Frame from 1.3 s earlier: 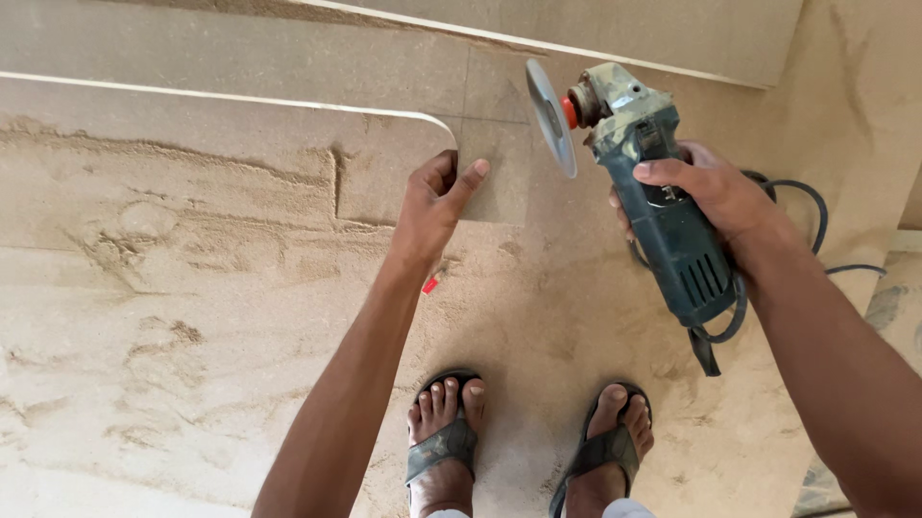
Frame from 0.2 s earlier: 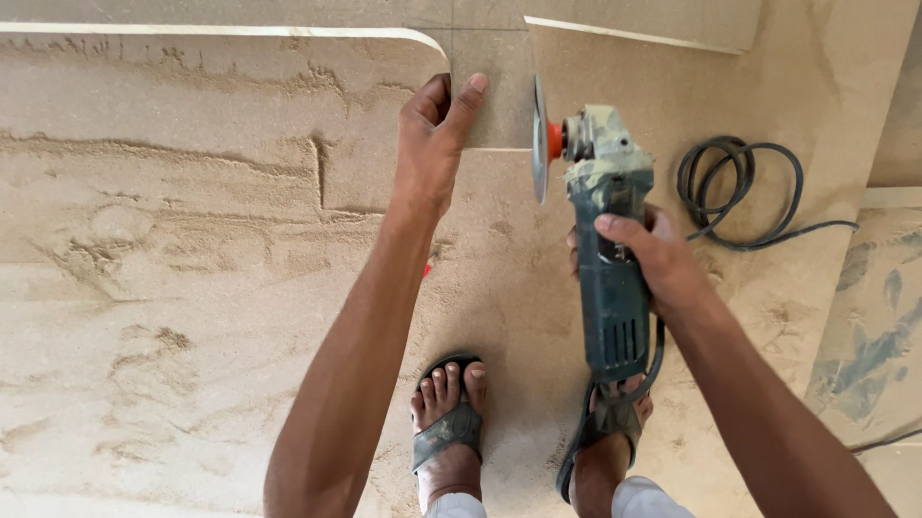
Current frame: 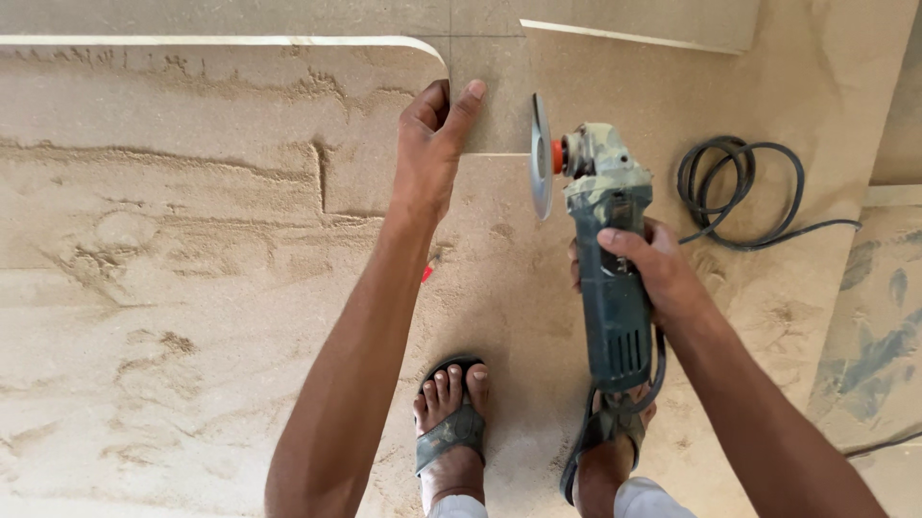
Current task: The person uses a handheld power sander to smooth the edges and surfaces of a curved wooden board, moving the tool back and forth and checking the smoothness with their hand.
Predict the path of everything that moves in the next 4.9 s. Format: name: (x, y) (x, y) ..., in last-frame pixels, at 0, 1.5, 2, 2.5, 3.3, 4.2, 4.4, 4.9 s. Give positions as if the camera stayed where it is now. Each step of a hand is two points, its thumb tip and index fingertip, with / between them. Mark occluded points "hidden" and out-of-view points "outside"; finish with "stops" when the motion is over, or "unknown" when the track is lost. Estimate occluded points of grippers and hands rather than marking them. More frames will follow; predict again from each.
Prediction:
green angle grinder with orange sanding disc: (611, 245) (600, 219) (643, 212) (655, 168) (644, 126) (682, 165) (685, 163) (714, 152)
long narrow wooden board with curved ends: (317, 17) (322, 23) (275, 30) (239, 71) (195, 84) (257, 84) (251, 74) (247, 76)
left hand: (478, 89)/(485, 102) (477, 93)/(479, 102) (480, 130)/(472, 125) (492, 211)/(493, 182) (342, 148)/(330, 54) (421, 80)/(421, 55) (436, 98)/(433, 41) (483, 103)/(532, 71)
right hand: (601, 234)/(585, 225) (594, 208)/(577, 204) (628, 209)/(624, 199) (631, 182)/(645, 160) (613, 152)/(641, 125) (649, 193)/(706, 170) (647, 191)/(707, 156) (568, 139)/(622, 53)

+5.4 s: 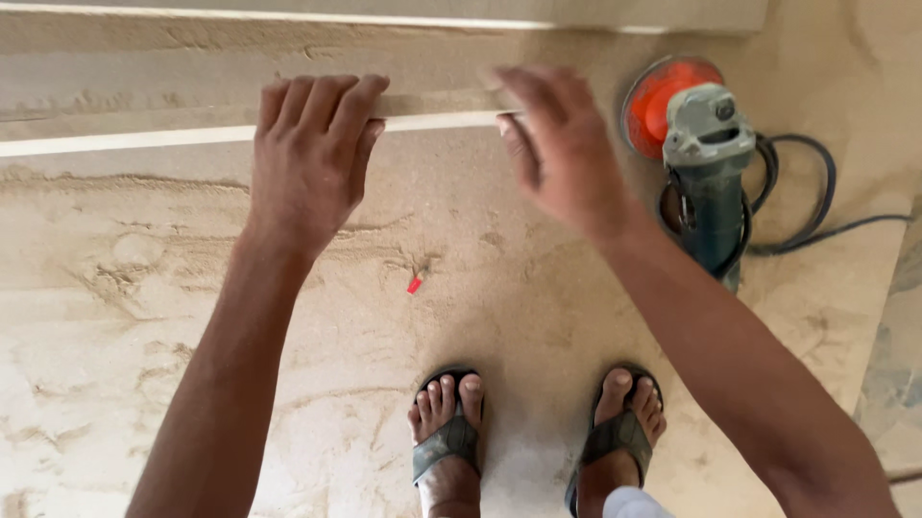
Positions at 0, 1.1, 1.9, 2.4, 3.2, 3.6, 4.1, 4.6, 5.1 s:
green angle grinder with orange sanding disc: (706, 165) (711, 161) (874, 170) (801, 158) (807, 151) (742, 118) (827, 144) (910, 157) (810, 146)
long narrow wooden board with curved ends: (245, 127) (274, 120) (314, 119) (316, 108) (314, 106) (311, 106) (309, 99) (331, 101) (306, 108)
left hand: (377, 112)/(372, 80) (382, 119)/(347, 82) (468, 120)/(429, 101) (473, 107)/(432, 81) (466, 101)/(424, 73) (463, 102)/(423, 72) (461, 100)/(419, 68) (534, 107)/(505, 76) (499, 109)/(464, 81)
right hand: (502, 119)/(470, 80) (679, 189)/(777, 132) (888, 152)/(817, 152) (744, 191)/(828, 113) (747, 180)/(795, 141) (695, 172)/(781, 101) (760, 164)/(794, 124) (919, 105)/(848, 117) (730, 189)/(797, 105)

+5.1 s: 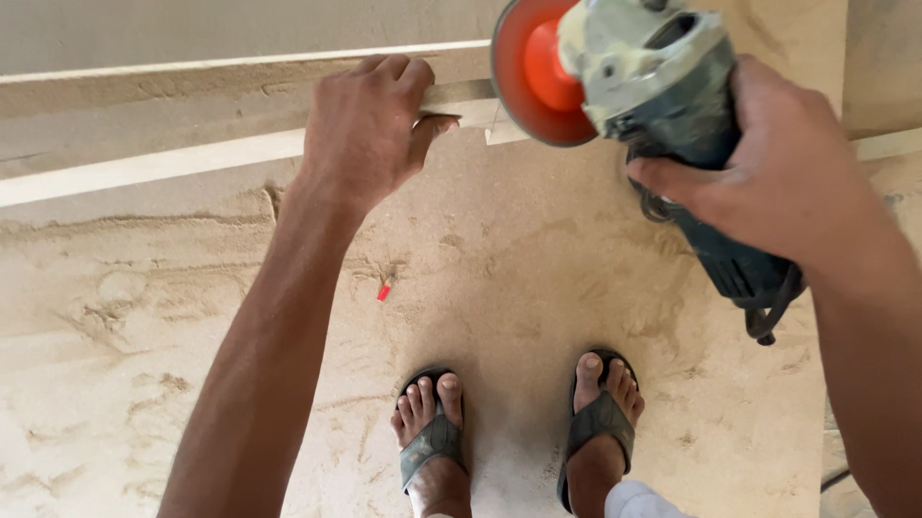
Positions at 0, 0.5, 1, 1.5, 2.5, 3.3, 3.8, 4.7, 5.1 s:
green angle grinder with orange sanding disc: (674, 122) (683, 142) (699, 158) (712, 172) (665, 165) (669, 178) (637, 201) (652, 187) (650, 183)
long narrow wooden board with curved ends: (274, 137) (266, 124) (275, 127) (273, 150) (278, 124) (270, 99) (258, 92) stops
left hand: (449, 124)/(415, 102) (448, 114)/(410, 89) (428, 113)/(403, 100) (495, 148)/(471, 129) (490, 118)/(458, 92) (495, 92)/(468, 48) (493, 81)/(478, 19) (484, 89)/(475, 13) (486, 82)/(462, 48)
right hand: (645, 171)/(688, 96) (650, 170)/(670, 123) (677, 167)/(663, 147) (729, 136)/(679, 151) (634, 195)/(649, 161) (646, 197)/(633, 168) (617, 205)/(604, 186) (632, 204)/(616, 182) (628, 194)/(618, 175)

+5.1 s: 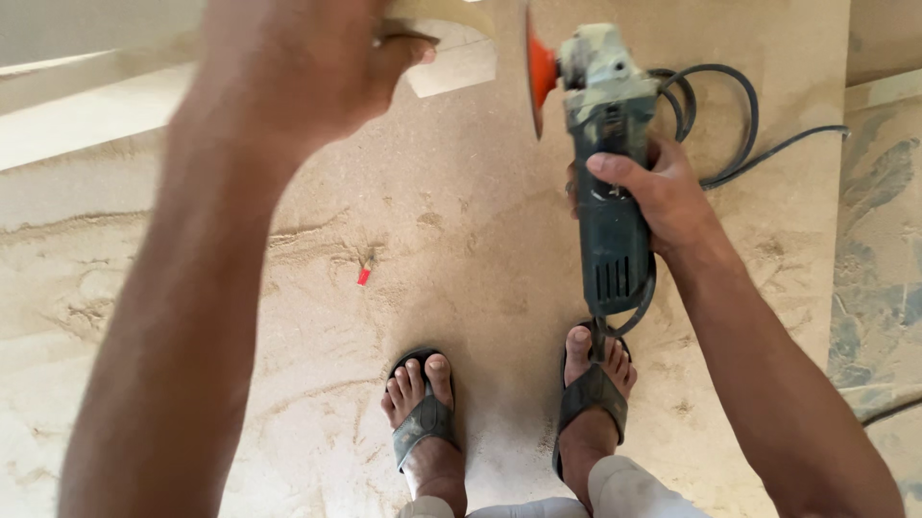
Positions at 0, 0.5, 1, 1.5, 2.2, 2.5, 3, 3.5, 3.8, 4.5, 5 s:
green angle grinder with orange sanding disc: (609, 151) (656, 147) (643, 154) (679, 148) (602, 190) (599, 199) (621, 210) stops
long narrow wooden board with curved ends: (166, 89) (241, 103) (230, 109) (222, 75) (216, 127) (216, 127) (216, 127) (232, 122) (223, 99) (297, 37) (308, 52)
left hand: (423, 55)/(396, 21) (427, 69)/(479, 38) (452, 94)/(455, 82) (307, 59)/(272, 24) (382, 151)/(364, 85) (485, 240)/(482, 181) (379, 155)/(352, 95) (265, 168)/(206, 68) (209, 152)/(178, 55) (252, 45)/(246, 1) (312, 36)/outside
right hand: (591, 164)/(585, 145) (644, 155)/(634, 144) (644, 149)/(627, 146) (669, 193)/(727, 142) (597, 233)/(635, 189) (591, 240)/(631, 197) (427, 177)/(468, 99) (453, 168)/(489, 78) (500, 158)/(546, 63) (692, 69)/outside (576, 111)/(603, 44)

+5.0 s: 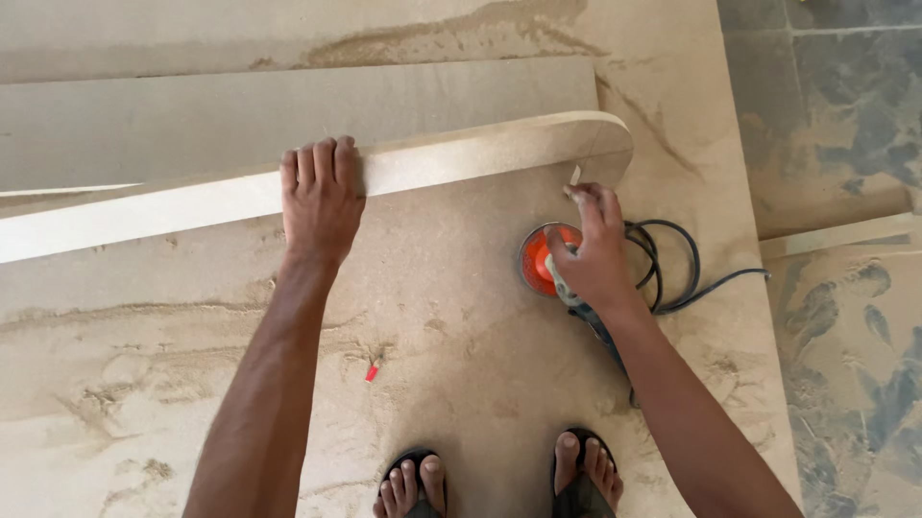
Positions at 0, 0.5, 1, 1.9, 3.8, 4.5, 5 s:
long narrow wooden board with curved ends: (339, 176) (305, 194) (277, 225) (283, 225) (264, 187) (437, 181) (456, 249)
left hand: (345, 166)/(342, 140) (286, 232)/(268, 164) (290, 267)/(251, 210) (363, 261)/(355, 226) (186, 270)/(131, 270) (188, 275)/(143, 209) (440, 287)/(426, 226)
right hand: (551, 228)/(569, 183) (593, 327)/(609, 276) (488, 264)/(502, 220) (473, 287)/(515, 243) (630, 174)/(652, 140) (629, 230)/(645, 191) (473, 285)/(453, 212)

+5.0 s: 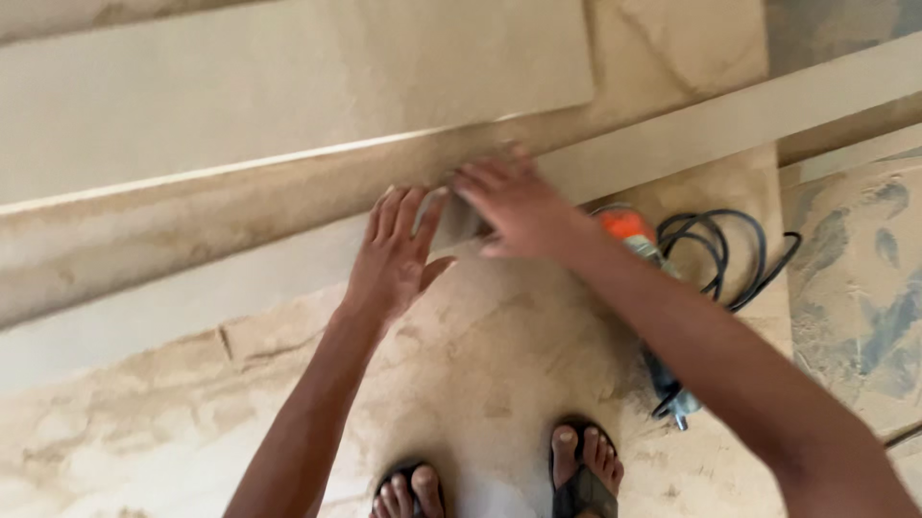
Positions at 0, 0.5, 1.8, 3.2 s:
long narrow wooden board with curved ends: (461, 216) (397, 204) (313, 185) (165, 253)
left hand: (448, 259)/(426, 193) (224, 295)/(149, 228) (142, 313)/(117, 250) outside/(32, 241)
right hand: (483, 255)/(455, 175) (643, 191)/(645, 128) unknown

